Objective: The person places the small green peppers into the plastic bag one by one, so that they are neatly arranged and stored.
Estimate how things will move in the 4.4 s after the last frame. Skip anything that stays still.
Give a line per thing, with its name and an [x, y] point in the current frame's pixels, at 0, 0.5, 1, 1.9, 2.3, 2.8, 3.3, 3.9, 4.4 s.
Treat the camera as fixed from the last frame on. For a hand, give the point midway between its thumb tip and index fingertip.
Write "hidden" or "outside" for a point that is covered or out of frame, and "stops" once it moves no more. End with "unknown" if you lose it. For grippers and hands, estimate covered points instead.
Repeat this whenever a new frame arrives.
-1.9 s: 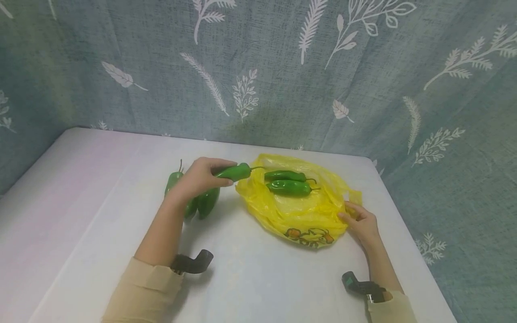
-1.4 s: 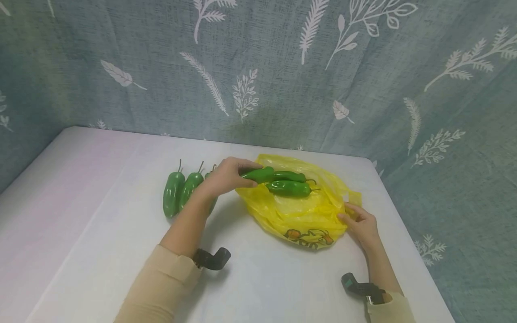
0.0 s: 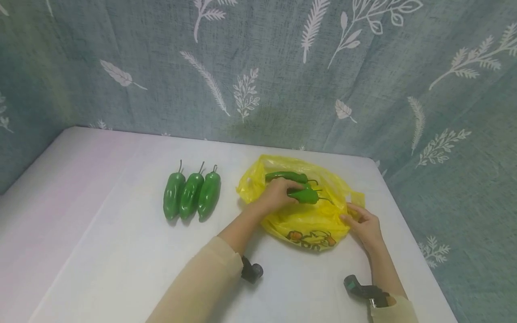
left hand: [295, 195] [293, 198] [293, 197] [283, 186] [275, 185] [259, 181] [239, 177] [214, 171] [191, 166]

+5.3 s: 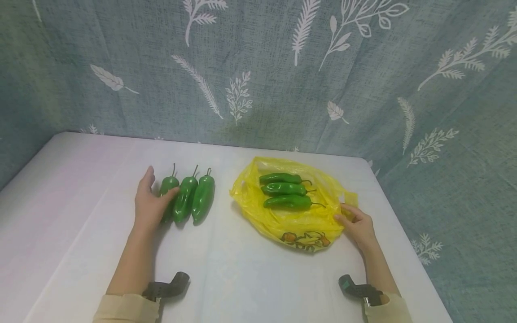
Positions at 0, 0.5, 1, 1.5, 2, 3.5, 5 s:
green pepper: [168, 196] [158, 194] [157, 191] [156, 188] [157, 183] [192, 187] [254, 185]
left hand: [157, 176] [153, 183] [152, 180] [152, 177] [153, 173] [194, 184] [251, 186]

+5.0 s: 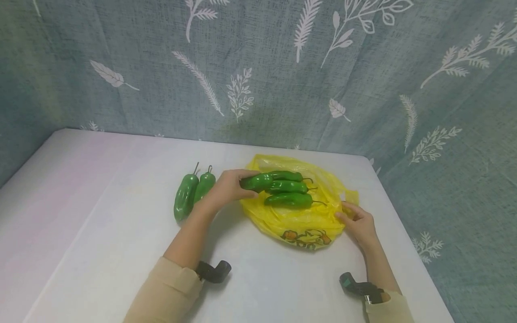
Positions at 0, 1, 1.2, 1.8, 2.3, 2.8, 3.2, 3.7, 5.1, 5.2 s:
green pepper: [255, 183] [297, 203] [297, 208] [298, 213] [297, 212] [292, 212] stops
left hand: [253, 184] [290, 201] [292, 206] [291, 211] [291, 209] [289, 201] [280, 193] [266, 185] [199, 170] [194, 169]

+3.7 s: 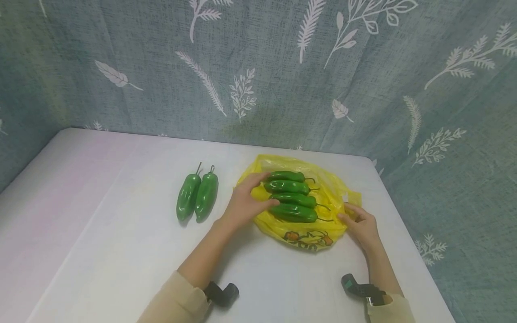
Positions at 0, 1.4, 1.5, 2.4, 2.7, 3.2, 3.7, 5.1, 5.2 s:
green pepper: [187, 196] [187, 196] [187, 196] [187, 196] [187, 196] [186, 188] [179, 183] [190, 177] [192, 175]
left hand: [268, 185] [201, 170] [197, 169] [176, 173] [176, 177] [176, 183] [171, 181] [184, 172] [185, 172]

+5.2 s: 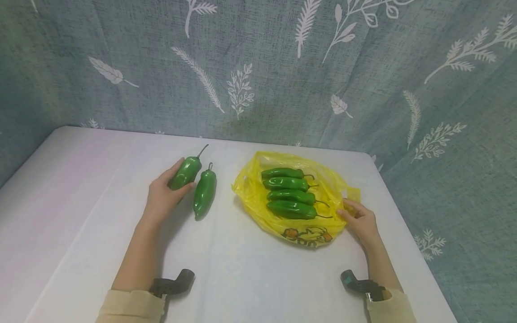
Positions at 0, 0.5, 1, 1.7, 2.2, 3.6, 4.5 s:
green pepper: [185, 174] [195, 172] [210, 172] [240, 168] [264, 165] [289, 173] [287, 175]
left hand: [183, 170] [192, 169] [208, 170] [238, 168] [261, 165] [281, 170] [277, 169]

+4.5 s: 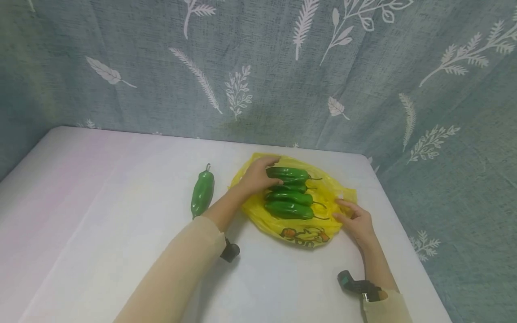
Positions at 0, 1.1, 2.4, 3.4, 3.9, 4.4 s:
green pepper: [203, 193] [203, 193] [203, 193] [203, 185] stops
left hand: [275, 170] [253, 173] [210, 174] [202, 179] [199, 179] [196, 177]

